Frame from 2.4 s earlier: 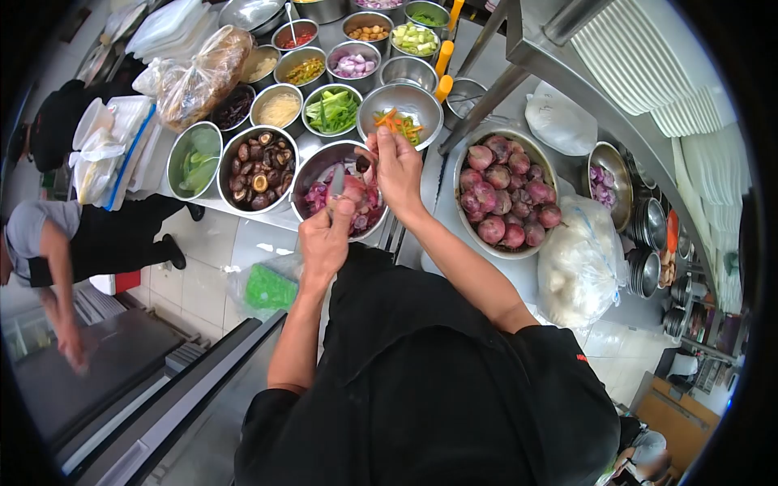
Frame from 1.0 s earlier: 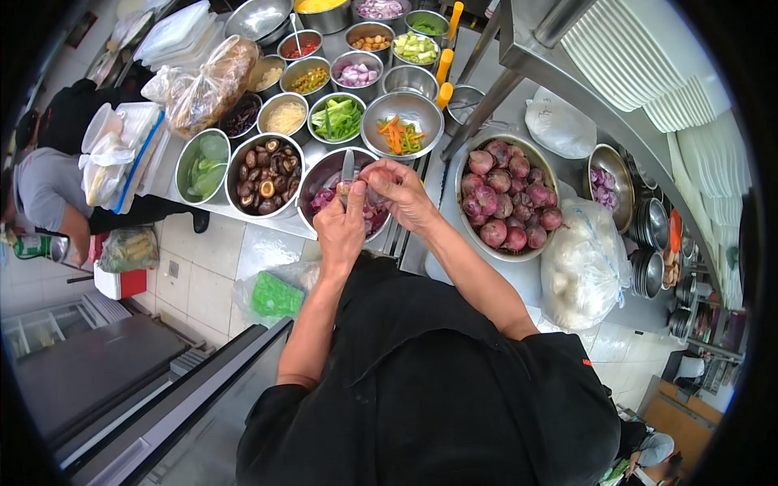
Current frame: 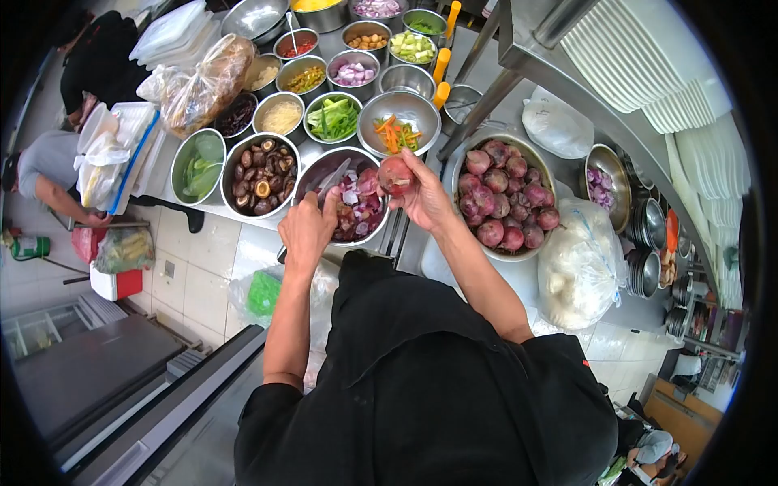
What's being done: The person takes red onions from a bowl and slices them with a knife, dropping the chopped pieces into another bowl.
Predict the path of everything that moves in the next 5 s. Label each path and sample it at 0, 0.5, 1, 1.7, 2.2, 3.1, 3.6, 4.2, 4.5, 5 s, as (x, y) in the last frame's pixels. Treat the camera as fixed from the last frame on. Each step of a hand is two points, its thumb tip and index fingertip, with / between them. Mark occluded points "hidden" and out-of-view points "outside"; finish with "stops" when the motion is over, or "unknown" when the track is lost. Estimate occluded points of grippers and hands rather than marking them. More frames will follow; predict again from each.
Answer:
small kitchen knife: (329, 183) (374, 190) (381, 195) (391, 207) (393, 203) (459, 197) (422, 186) (381, 175) (338, 183) (371, 184)
red onion: (395, 175) (396, 200) (395, 207) (392, 208) (403, 209) (491, 227) (522, 217) (476, 185) (440, 174) (439, 190)
left hand: (345, 194)/(313, 214) (398, 222)/(370, 204) (396, 224)/(369, 204) (401, 230)/(383, 216) (400, 221)/(390, 217) (465, 214)/(440, 231) (489, 191)/(469, 204) (383, 187)/(358, 198) (348, 194)/(316, 208) (391, 197)/(375, 206)
right hand: (409, 148)/(384, 162) (400, 165)/(387, 174) (395, 178)/(381, 184) (389, 179)/(385, 183) (396, 180)/(371, 189) (507, 214)/(468, 201) (521, 204)/(518, 201) (502, 165)/(471, 165) (454, 158)/(435, 162) (444, 159)/(433, 168)

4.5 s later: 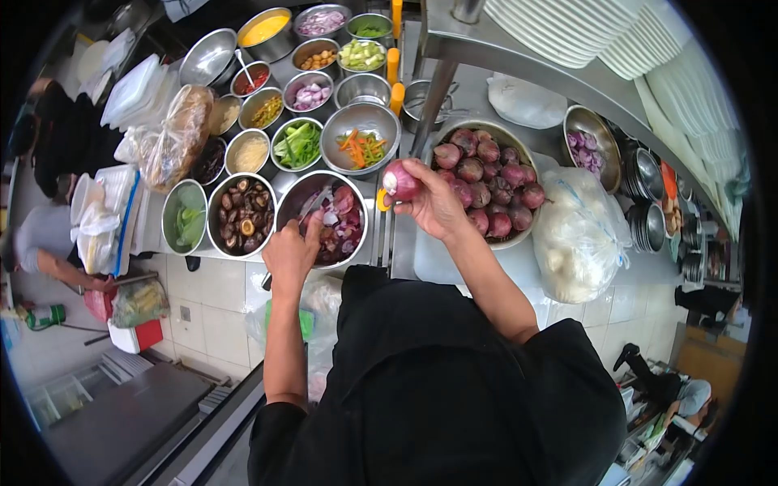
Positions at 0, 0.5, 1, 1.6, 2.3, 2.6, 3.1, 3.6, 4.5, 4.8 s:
small kitchen knife: (311, 209) (337, 206) (383, 213) (377, 217) (371, 204) (362, 199) (383, 209) (318, 210) (354, 216) (351, 207)
red onion: (401, 181) (404, 196) (410, 201) (400, 205) (387, 211) (384, 206) (387, 197) (389, 198) (370, 220) (370, 218)
left hand: (321, 218)/(297, 236) (356, 215)/(346, 225) (406, 229)/(384, 235) (396, 229)/(382, 230) (377, 215)/(381, 238) (369, 207)/(375, 215) (385, 223)/(382, 238) (322, 228)/(308, 236) (370, 228)/(362, 242) (355, 217)/(359, 247)
right hand: (410, 161)/(394, 169) (402, 164)/(393, 176) (409, 165)/(391, 179) (400, 167)/(380, 184) (392, 172)/(371, 190) (398, 165)/(371, 189) (410, 159)/(384, 183) (407, 158)/(376, 185) (374, 174)/(348, 200) (370, 180)/(357, 206)

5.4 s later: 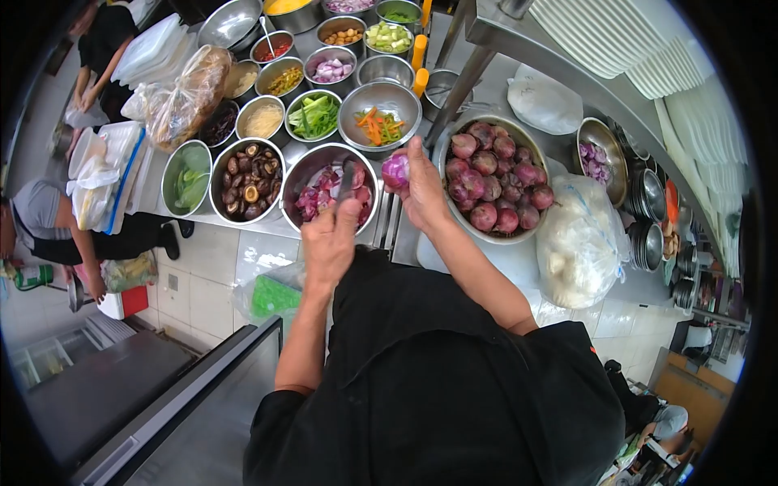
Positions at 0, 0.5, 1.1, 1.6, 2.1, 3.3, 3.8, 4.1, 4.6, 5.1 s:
small kitchen knife: (344, 186) (323, 179) (370, 183) (374, 172) (375, 185) (372, 185) (370, 180) (397, 200) (321, 184) (370, 188)
red onion: (397, 173) (402, 169) (393, 181) (390, 180) (397, 167) (389, 186) (386, 186) (391, 172) (395, 176) (392, 182)
left hand: (357, 200)/(355, 216) (343, 197)/(326, 204) (397, 196)/(383, 201) (381, 182)/(377, 207) (386, 194)/(373, 212) (391, 194)/(380, 210) (383, 190)/(373, 211) (399, 206)/(389, 216) (331, 206)/(313, 214) (397, 205)/(381, 207)
right hand: (420, 138)/(393, 155) (411, 137)/(388, 161) (394, 145)/(376, 161) (399, 142)/(377, 160) (420, 135)/(391, 152) (393, 152)/(373, 166) (397, 144)/(378, 174) (408, 138)/(385, 167) (406, 141)/(385, 169) (392, 151)/(376, 161)

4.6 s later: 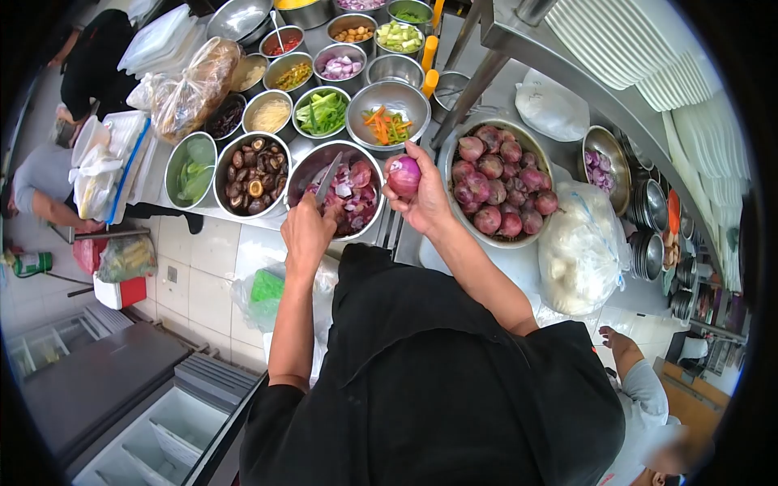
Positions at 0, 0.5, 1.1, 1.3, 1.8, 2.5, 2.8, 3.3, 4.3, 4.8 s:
small kitchen knife: (327, 181) (378, 188) (381, 181) (375, 179) (400, 199) (336, 180) (364, 189) (369, 184) (331, 181) (353, 186)
red onion: (402, 176) (399, 182) (393, 192) (392, 186) (400, 172) (393, 182) (386, 189) (383, 199) (394, 178) (402, 178)
left hand: (336, 203)/(318, 211) (404, 206)/(387, 206) (387, 195)/(374, 223) (383, 187)/(379, 212) (409, 210)/(395, 219) (361, 201)/(343, 205) (389, 207)/(372, 216) (379, 200)/(369, 223) (338, 196)/(321, 205) (380, 201)/(377, 201)
right hand: (415, 142)/(394, 169) (401, 151)/(384, 161) (396, 160)/(374, 169) (400, 154)/(383, 166) (421, 139)/(399, 158) (410, 143)/(385, 166) (395, 153)/(373, 166) (381, 164)/(366, 171) (412, 144)/(389, 163) (407, 150)/(390, 171)

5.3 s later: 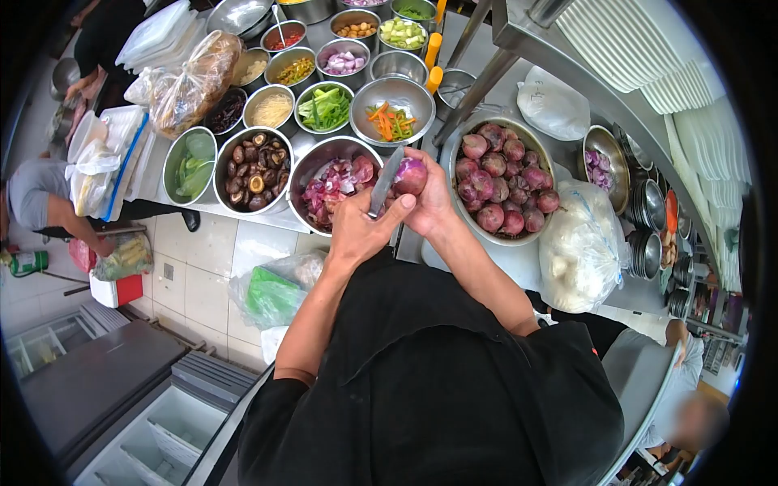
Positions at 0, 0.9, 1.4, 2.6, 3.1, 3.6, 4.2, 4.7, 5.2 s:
small kitchen knife: (384, 183) (383, 174) (393, 186) (370, 177) (381, 183) (335, 177) (354, 180) (379, 186) (382, 187)
red onion: (408, 177) (401, 183) (405, 176) (385, 185) (386, 181) (401, 172) (404, 176) stops
left hand: (411, 201)/(395, 200) (394, 185)/(384, 213) (403, 200)/(390, 216) (382, 187)/(369, 215) (393, 193)/(387, 204) (342, 195)/(324, 208) (380, 197)/(371, 197) (406, 201)/(394, 207) (405, 203)/(391, 216)
right hand: (412, 148)/(391, 159) (409, 152)/(393, 166) (418, 146)/(403, 161) (390, 157)/(377, 167) (395, 151)/(389, 169) (414, 146)/(393, 161) (410, 145)/(389, 171) (410, 151)/(388, 159) (412, 154)/(390, 158)

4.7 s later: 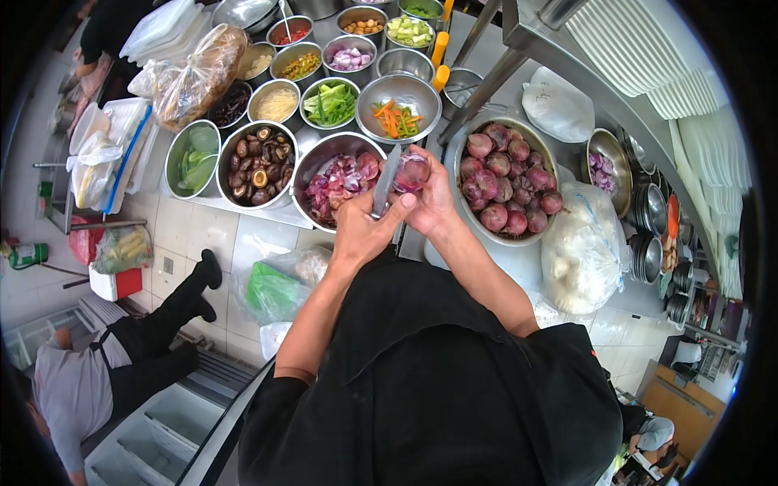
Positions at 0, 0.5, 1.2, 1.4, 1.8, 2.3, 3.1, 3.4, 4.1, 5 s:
small kitchen knife: (385, 182) (387, 184) (382, 174) (381, 174) (377, 192) (325, 171) (369, 183) (374, 190) (378, 207) (331, 176)
red onion: (411, 173) (412, 177) (404, 179) (402, 175) (396, 174) (402, 170) (386, 186) (389, 183) (393, 181) (623, 180)
left hand: (412, 199)/(399, 204) (411, 200)/(396, 213) (393, 184)/(390, 215) (396, 186)/(389, 198) (388, 202)/(387, 206) (342, 187)/(316, 201) (388, 199)/(368, 210) (384, 200)/(373, 205) (395, 213)/(389, 210) (358, 183)/(334, 190)
right hand: (416, 149)/(394, 156) (418, 151)/(396, 155) (415, 154)/(392, 167) (415, 146)/(397, 165) (417, 138)/(395, 159) (432, 134)/(395, 161) (389, 158)/(373, 174) (391, 153)/(376, 173) (405, 151)/(384, 170) (633, 171)/(623, 167)

